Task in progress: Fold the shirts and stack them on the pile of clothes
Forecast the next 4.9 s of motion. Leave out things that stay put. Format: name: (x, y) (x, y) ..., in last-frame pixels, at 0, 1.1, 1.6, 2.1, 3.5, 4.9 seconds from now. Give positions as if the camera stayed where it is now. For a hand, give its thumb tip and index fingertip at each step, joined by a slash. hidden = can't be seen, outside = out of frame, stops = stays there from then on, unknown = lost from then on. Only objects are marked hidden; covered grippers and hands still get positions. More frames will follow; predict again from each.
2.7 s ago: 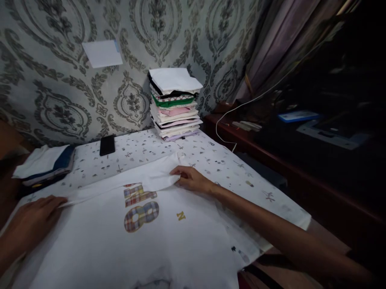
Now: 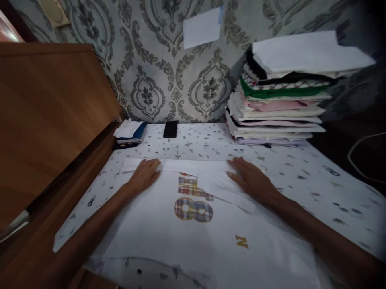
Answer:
white T-shirt with plaid print: (190, 209) (190, 210) (191, 210) (188, 212) (191, 221) (185, 223)
left hand: (159, 172)/(163, 165) (121, 153)/(127, 155) unknown
right hand: (229, 173)/(227, 162) (226, 176)/(223, 165) (228, 176)/(225, 165) (228, 176)/(225, 165) (255, 204)/(244, 201) outside

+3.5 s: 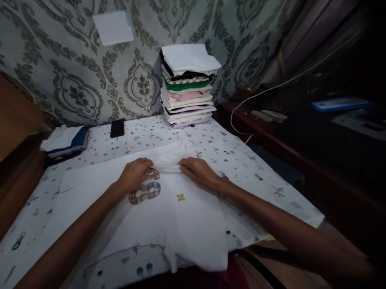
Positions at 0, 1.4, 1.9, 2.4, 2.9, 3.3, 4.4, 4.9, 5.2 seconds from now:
white T-shirt with plaid print: (144, 201) (138, 204) (132, 187) (133, 186) (139, 190) (147, 186) (144, 187) (146, 186) (138, 181)
left hand: (147, 167)/(151, 168) (66, 260)/(88, 238) (77, 204)/(81, 205) unknown
right hand: (182, 167)/(177, 168) (222, 253)/(207, 251) (186, 160)/(190, 166) (190, 173)/(196, 176) (214, 188)/(211, 176) (216, 189)/(209, 176) (220, 186)/(213, 176) (223, 191)/(218, 186) (216, 187)/(217, 192)

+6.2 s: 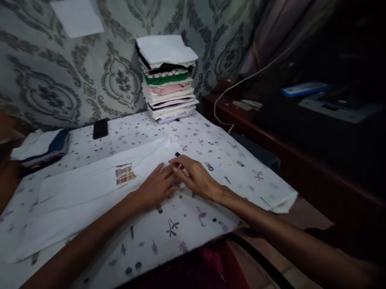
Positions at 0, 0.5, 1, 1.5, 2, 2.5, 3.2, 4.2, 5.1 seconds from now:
white T-shirt with plaid print: (118, 183) (117, 182) (115, 187) (120, 186) (112, 185) (112, 185) (115, 181) (120, 180) (126, 182)
left hand: (180, 188)/(184, 176) (128, 199)/(133, 180) (115, 183)/(121, 180) (127, 171)/(129, 173) (83, 201)/(89, 189) (24, 222)/(24, 224) (16, 240)/(16, 223) (27, 205)/(39, 203) (57, 201)/(58, 188)
right hand: (174, 167)/(167, 165) (154, 167)/(152, 156) (155, 162)/(152, 155) (154, 165)/(152, 157) (135, 184)/(128, 177) (62, 220)/(55, 214) (45, 213)/(39, 211) (53, 208)/(54, 196) (100, 175)/(108, 160)

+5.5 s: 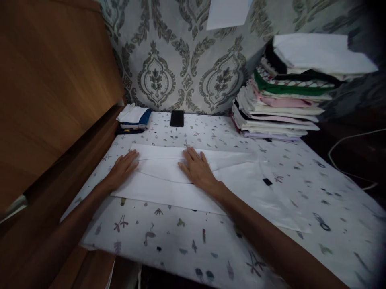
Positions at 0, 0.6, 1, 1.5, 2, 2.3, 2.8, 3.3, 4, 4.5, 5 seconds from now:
white T-shirt with plaid print: (199, 180) (195, 178) (196, 177) (202, 180) (218, 181) (220, 181) (218, 181) (218, 179) (219, 182) (224, 181) (223, 184)
left hand: (135, 161)/(137, 153) (136, 148)/(133, 145) (135, 148)/(132, 144) (141, 144)/(135, 141) (182, 143)/(181, 137) (191, 150)/(190, 148) (189, 151)/(188, 150) (195, 144)/(190, 147) (196, 148)/(194, 147) (187, 206)/(186, 206) (160, 216)/(161, 207)
right hand: (179, 163)/(181, 153) (117, 200)/(119, 192) (122, 195)/(118, 189) (136, 186)/(133, 184) (183, 194)/(179, 189) (195, 202)/(190, 192) (195, 190)/(190, 190) (197, 194)/(190, 183) (201, 201)/(192, 182) (200, 198)/(191, 185) (200, 202)/(190, 184)

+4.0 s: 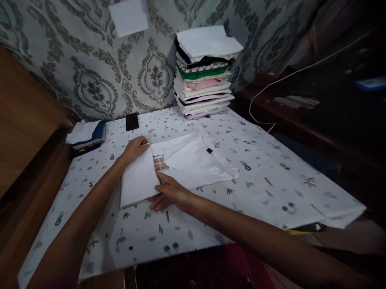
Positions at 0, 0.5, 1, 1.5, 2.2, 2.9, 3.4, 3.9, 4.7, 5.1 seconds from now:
left hand: (149, 145)/(148, 144) (142, 198)/(145, 199) (126, 218)/(129, 209) (136, 153)/(140, 152) (148, 142)/(145, 141) (161, 142)/(158, 141) (159, 142)/(158, 143) (147, 141)/(150, 141) (132, 152)/(134, 149) (137, 206)/(143, 205)
right hand: (155, 189)/(149, 175) (152, 187)/(147, 179) (153, 189)/(147, 178) (151, 189)/(147, 180) (150, 176)/(143, 172) (168, 178)/(161, 169) (171, 177)/(166, 168) (149, 155)/(150, 145) (147, 157)/(149, 148) (144, 177)/(144, 167)

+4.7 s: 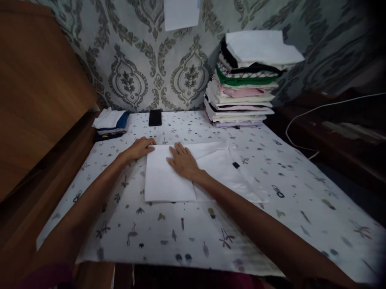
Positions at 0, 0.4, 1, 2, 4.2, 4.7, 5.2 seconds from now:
white T-shirt with plaid print: (196, 173) (195, 173) (196, 175) (197, 175) (237, 173) (232, 167) (229, 170)
left hand: (153, 147)/(155, 145) (154, 205)/(158, 205) (147, 222)/(162, 200) (138, 217)/(141, 212) (238, 149)/(232, 143) (238, 162)/(228, 147) (243, 168)/(233, 152)
right hand: (168, 156)/(170, 147) (165, 176)/(164, 166) (167, 178)/(163, 169) (166, 181)/(164, 170) unknown

